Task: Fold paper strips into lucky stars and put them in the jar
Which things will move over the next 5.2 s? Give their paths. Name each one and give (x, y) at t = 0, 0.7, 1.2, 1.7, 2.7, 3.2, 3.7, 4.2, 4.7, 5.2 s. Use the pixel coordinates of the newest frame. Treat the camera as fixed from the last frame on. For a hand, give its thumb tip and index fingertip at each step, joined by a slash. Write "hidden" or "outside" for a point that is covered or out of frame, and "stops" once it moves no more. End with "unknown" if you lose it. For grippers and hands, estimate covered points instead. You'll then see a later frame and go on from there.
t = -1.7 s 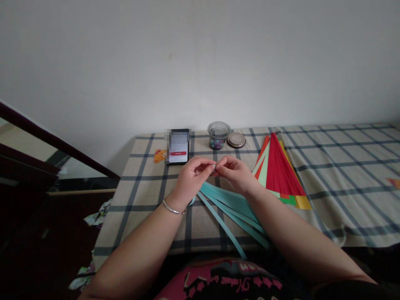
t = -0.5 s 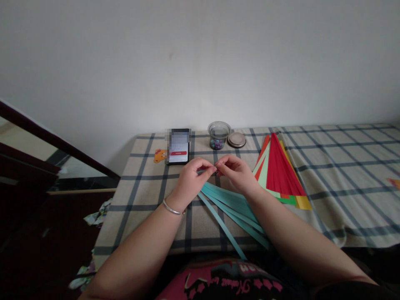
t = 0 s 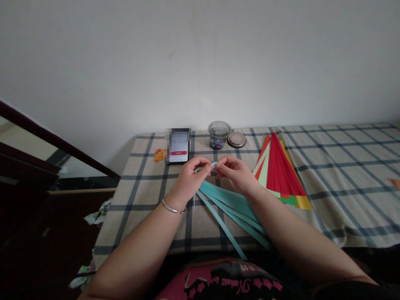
left hand: (214, 164)/(212, 168) (214, 165)/(213, 166) (214, 163)/(212, 163) (218, 167)/(216, 169) (212, 167)/(213, 164) (212, 167)/(212, 166) (215, 169)/(215, 171) (217, 172)/(218, 174) (218, 170)/(213, 166) (219, 169)/(215, 166)

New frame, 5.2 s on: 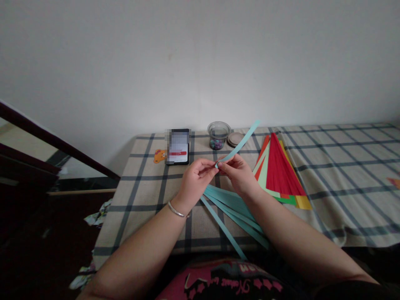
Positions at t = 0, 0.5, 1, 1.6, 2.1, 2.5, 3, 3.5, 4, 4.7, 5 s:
left hand: (219, 170)/(215, 166) (217, 168)/(213, 167) (215, 166)/(211, 165) (216, 167)/(213, 167) (216, 166)/(218, 164) (216, 170)/(220, 165) (213, 168)/(216, 164) (215, 167)/(215, 163) (216, 167)/(217, 165) (219, 171)/(224, 169) (216, 169)/(223, 168)
right hand: (218, 164)/(224, 165) (220, 161)/(221, 162) (219, 162)/(222, 164) (219, 163)/(227, 167) (216, 167)/(223, 169) (215, 167)/(221, 169) (215, 166)/(220, 168) (219, 163)/(221, 167) (219, 163)/(222, 165) (218, 167)/(217, 170) (218, 168)/(217, 168)

